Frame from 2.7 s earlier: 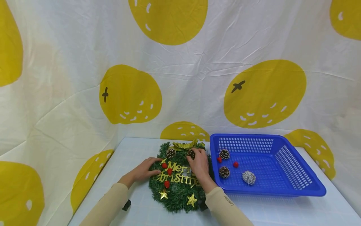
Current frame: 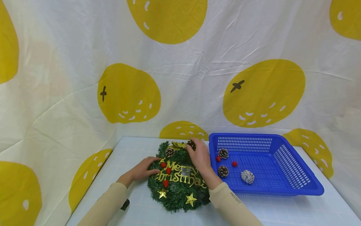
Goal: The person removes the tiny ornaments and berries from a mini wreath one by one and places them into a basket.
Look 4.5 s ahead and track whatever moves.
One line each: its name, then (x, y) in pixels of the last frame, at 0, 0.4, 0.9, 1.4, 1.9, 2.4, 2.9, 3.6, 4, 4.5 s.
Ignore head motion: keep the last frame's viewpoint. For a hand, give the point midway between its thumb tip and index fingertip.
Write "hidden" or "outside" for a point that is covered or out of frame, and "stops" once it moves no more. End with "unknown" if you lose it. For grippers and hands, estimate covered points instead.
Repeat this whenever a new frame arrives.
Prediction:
brown pine cone: (191, 145) (193, 141) (200, 139) (210, 136) (217, 133) (225, 133) (230, 133) (233, 137) (234, 140) (234, 142)
right hand: (187, 142) (188, 138) (195, 136) (206, 133) (212, 131) (222, 131) (228, 131) (232, 136) (232, 142) (232, 143)

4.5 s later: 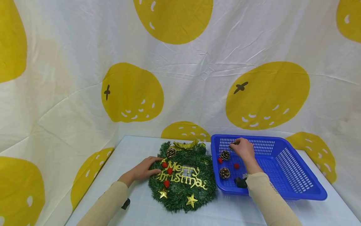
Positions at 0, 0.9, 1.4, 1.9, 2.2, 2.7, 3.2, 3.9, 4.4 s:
brown pine cone: (236, 143) (233, 152) (236, 158) stops
right hand: (234, 145) (233, 146) (234, 145) (231, 141) (226, 137) (217, 135) (204, 136) (187, 146) (181, 152)

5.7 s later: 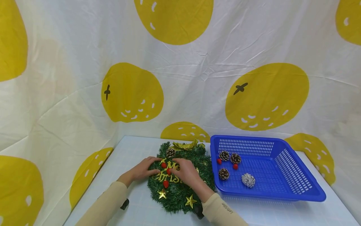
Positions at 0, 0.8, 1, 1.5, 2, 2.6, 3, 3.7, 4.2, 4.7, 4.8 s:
small red berry: (169, 171) (169, 171) (168, 170) (169, 170) (169, 170) (173, 161) (181, 156) (191, 146) (202, 139) (211, 137) (212, 137)
right hand: (170, 167) (167, 170) (166, 171) (166, 173) (166, 174) (170, 164) (178, 157) (188, 147) (200, 140) (210, 138) (211, 137)

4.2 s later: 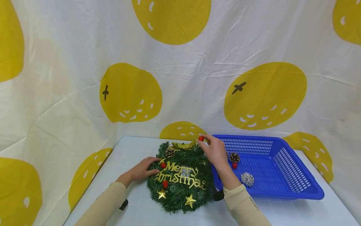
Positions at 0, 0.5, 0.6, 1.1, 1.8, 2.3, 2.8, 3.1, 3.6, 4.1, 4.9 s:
small red berry: (201, 139) (210, 137) (211, 137) (216, 135) (224, 135) (223, 138) (222, 141) (222, 142) (219, 150) (217, 155) (217, 155)
right hand: (198, 139) (208, 137) (210, 137) (215, 135) (224, 135) (223, 138) (221, 143) (221, 144) (220, 146) (219, 143) (206, 139)

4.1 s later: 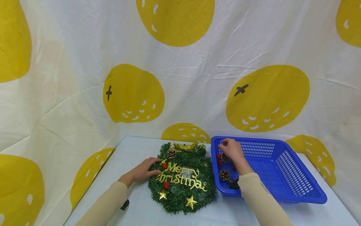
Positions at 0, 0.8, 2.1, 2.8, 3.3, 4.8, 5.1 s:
right hand: (221, 145) (207, 140) (172, 171) (163, 182) (163, 184) (161, 189) (162, 191)

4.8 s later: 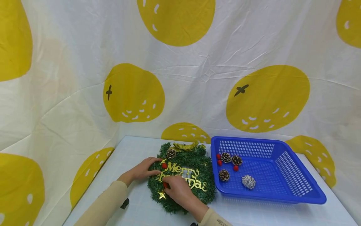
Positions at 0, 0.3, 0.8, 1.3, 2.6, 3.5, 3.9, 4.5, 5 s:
small red berry: (165, 185) (165, 185) (168, 178) (179, 154) (225, 136) (228, 137) (228, 135) (229, 142) (229, 142)
right hand: (161, 189) (162, 191) (163, 182) (176, 157) (223, 136) (227, 136) (226, 135) (227, 142) (227, 143)

